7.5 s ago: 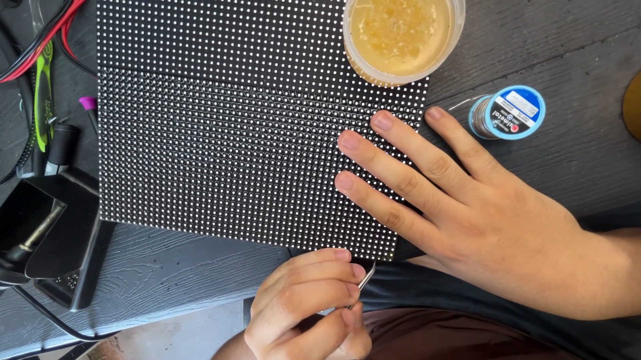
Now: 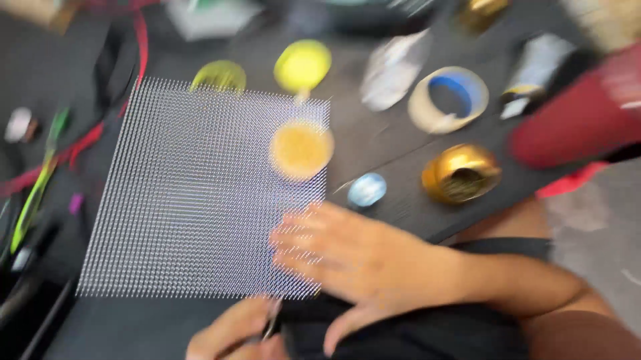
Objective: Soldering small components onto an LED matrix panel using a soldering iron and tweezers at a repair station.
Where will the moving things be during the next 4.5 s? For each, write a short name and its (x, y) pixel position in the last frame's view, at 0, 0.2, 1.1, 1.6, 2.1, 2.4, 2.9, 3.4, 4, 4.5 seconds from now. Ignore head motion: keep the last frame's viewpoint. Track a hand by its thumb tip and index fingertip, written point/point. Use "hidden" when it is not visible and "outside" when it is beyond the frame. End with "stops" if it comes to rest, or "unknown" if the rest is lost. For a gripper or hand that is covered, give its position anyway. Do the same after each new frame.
curved metal tweezers: (268, 328) (250, 330) (269, 315) (274, 312) stops
left hand: (265, 353)/(265, 315) (269, 350)/(250, 351) (280, 319)/(274, 325) (288, 315)/(282, 320) (291, 315)/(285, 319) (284, 312)/(283, 322) (284, 309)/(284, 322) (285, 311)/(283, 319) (283, 311)/(281, 324) (284, 311)/(282, 324)
right hand: (327, 359)/(277, 259) (296, 345)/(251, 246) (293, 307)/(254, 237) (294, 305)/(258, 237) stops

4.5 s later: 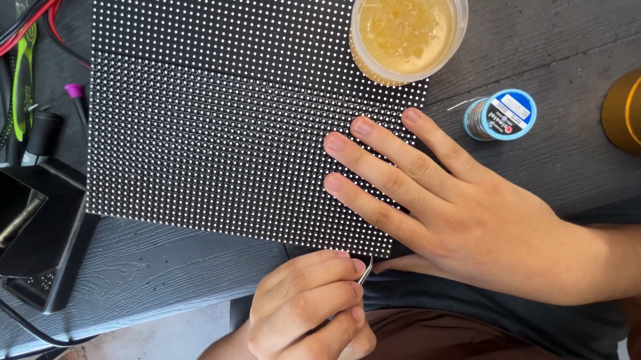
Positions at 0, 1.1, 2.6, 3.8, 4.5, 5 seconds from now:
curved metal tweezers: (346, 300) (344, 298) (344, 296) (338, 297) (337, 303) (333, 321)
left hand: (363, 310)/(354, 319) (361, 304)/(355, 315) (364, 299)/(354, 313) (355, 298)/(349, 312) (357, 327)/(346, 322) (338, 337)/(339, 334)
right hand: (373, 271)/(328, 179) (371, 271)/(326, 179) (371, 269)/(326, 178) (364, 273)/(324, 179) (367, 273)/(324, 181) (347, 291)/(322, 187)

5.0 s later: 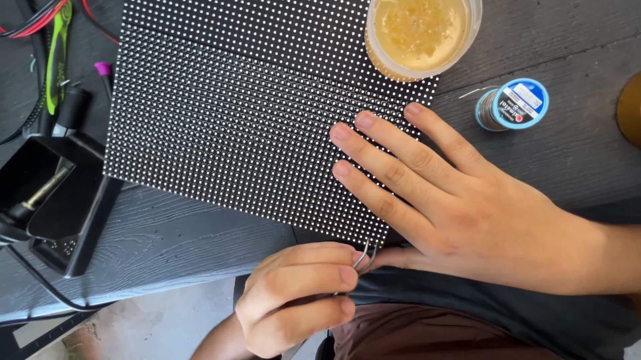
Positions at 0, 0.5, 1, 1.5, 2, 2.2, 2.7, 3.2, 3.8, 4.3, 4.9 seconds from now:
curved metal tweezers: (340, 290) (343, 311) (334, 301) (343, 287) (339, 285) (339, 285) (341, 283) stops
left hand: (343, 304)/(344, 302) (356, 304)/(331, 328) (350, 308)/(337, 302) (346, 296)/(337, 311) (342, 290)/(336, 305) (344, 291)/(336, 307) (345, 289)/(342, 303) (347, 289)/(340, 301) (346, 292)/(335, 299) (346, 288)/(336, 298) (350, 293)/(336, 298)
right hand: (354, 267)/(336, 162) (362, 251)/(334, 178) (356, 254)/(333, 176) (359, 249)/(333, 170) (367, 247)/(329, 172) stops

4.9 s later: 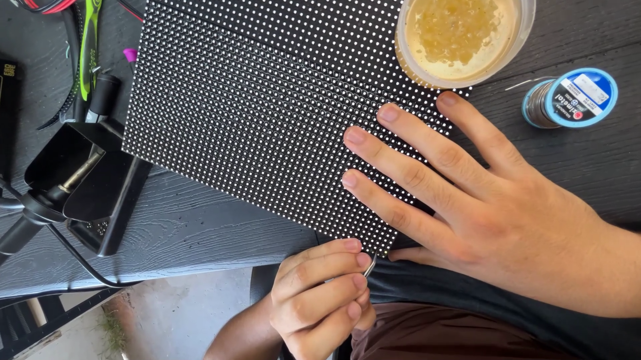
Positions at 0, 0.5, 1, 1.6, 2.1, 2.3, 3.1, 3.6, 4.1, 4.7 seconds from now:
curved metal tweezers: (356, 288) (355, 292) (355, 293) (356, 292) (351, 299) (366, 326) (309, 307) (300, 288) (327, 293) (343, 298)
left hand: (365, 303)/(349, 307) (366, 305)/(350, 312) (365, 302)/(353, 312) (365, 300)/(358, 311) (354, 306)/(344, 317) (387, 341)/(358, 343) (328, 316)/(294, 327) (315, 297)/(299, 307) (327, 312)/(320, 309) (351, 304)/(333, 314)
right hand: (386, 250)/(349, 174) (383, 252)/(348, 177) (383, 253)/(349, 176) (383, 254)/(349, 176) (390, 262)/(349, 174) (382, 291)/(350, 177) outside/(420, 296) (394, 299)/(389, 291) (354, 282)/(345, 208) (373, 250)/(339, 177)

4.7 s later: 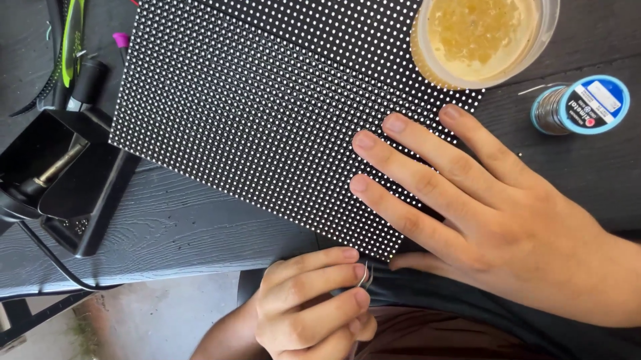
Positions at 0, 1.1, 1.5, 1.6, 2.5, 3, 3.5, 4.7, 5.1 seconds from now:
curved metal tweezers: (356, 305) (301, 296) (308, 275) stops
left hand: (365, 312)/(344, 322) (335, 290)/(323, 295) (336, 284)/(297, 252) (332, 277)/(295, 248) (333, 269)/(297, 264) (340, 269)/(303, 262) (339, 268)/(305, 264) (338, 268)/(300, 265) (336, 268)/(299, 266)
right hand: (385, 254)/(356, 177) (379, 262)/(368, 176) (381, 268)/(366, 175) (379, 266)/(368, 175) (379, 264)/(368, 176) (377, 262)/(361, 177) (379, 265)/(364, 175) (385, 265)/(364, 180) (387, 265)/(366, 180)

